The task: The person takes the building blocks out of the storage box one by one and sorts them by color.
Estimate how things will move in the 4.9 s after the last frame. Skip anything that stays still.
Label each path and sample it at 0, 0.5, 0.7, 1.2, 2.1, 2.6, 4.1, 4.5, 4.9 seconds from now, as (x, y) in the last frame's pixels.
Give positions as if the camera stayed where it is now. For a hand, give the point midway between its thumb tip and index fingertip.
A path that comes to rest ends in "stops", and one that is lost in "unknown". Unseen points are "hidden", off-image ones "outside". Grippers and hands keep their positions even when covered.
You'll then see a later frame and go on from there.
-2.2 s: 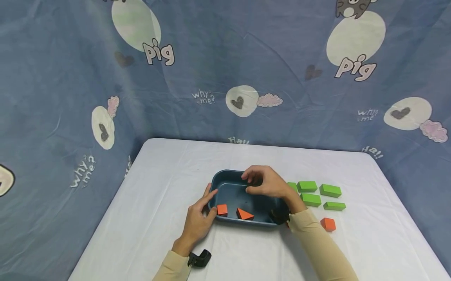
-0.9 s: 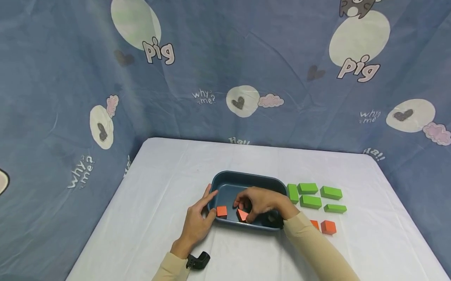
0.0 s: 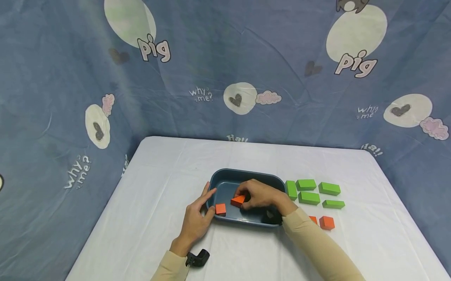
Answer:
orange triangular block: (238, 201) (238, 195) (239, 194) (254, 187) (309, 189) (330, 197) (355, 222) (353, 223) (351, 224)
right hand: (232, 202) (232, 196) (232, 195) (246, 188) (299, 190) (318, 197) (341, 221) (339, 219) (341, 209)

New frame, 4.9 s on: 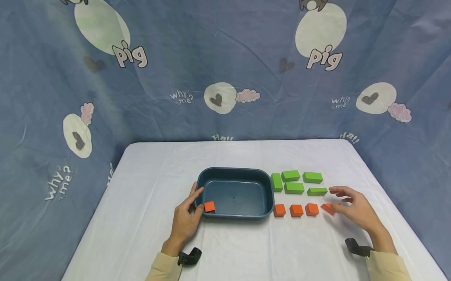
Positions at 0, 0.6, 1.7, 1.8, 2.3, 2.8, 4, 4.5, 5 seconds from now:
right hand: (321, 196) (300, 183) (256, 170) (251, 170) (232, 170) (220, 173) (202, 197) (199, 203) (201, 207)

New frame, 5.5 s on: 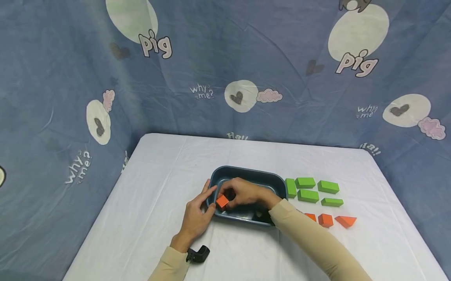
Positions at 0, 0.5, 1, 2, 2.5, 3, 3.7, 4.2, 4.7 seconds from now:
orange cube block: (223, 201) (227, 193) (238, 185) (288, 173) (315, 173) (345, 183) (374, 201) (377, 216) (376, 221)
right hand: (217, 202) (221, 193) (232, 186) (280, 174) (307, 175) (335, 183) (364, 201) (367, 215) (366, 221)

